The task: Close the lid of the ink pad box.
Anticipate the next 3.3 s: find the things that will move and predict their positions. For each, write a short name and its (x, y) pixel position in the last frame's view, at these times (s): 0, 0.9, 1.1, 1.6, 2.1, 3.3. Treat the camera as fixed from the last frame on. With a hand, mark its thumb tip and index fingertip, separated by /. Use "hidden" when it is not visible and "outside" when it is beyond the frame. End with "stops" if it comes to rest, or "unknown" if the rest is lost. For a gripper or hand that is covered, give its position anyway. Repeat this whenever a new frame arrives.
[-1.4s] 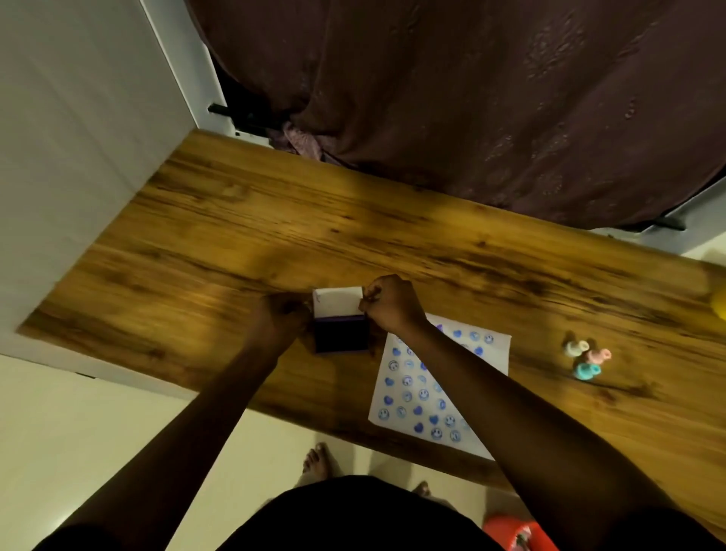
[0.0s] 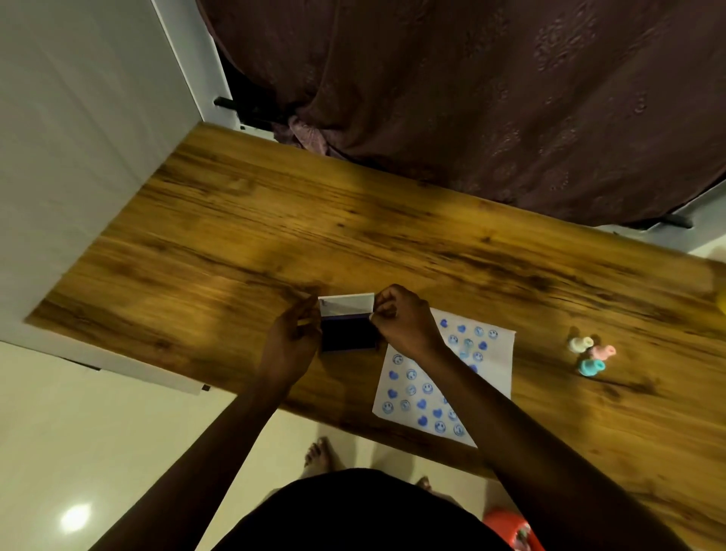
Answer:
ink pad box with white lid: (347, 326) (348, 338) (350, 339) (351, 340) (431, 306) (546, 302)
left hand: (317, 327)/(320, 300) (322, 348)/(328, 327) (323, 352)/(326, 327) (326, 349)/(326, 327) (408, 320)/(409, 286) (522, 303)/(522, 287)
right hand: (374, 317)/(376, 305) (370, 343)/(373, 316) (365, 361)/(374, 310) (366, 354)/(367, 321) (451, 318)/(456, 298) (572, 316)/(570, 304)

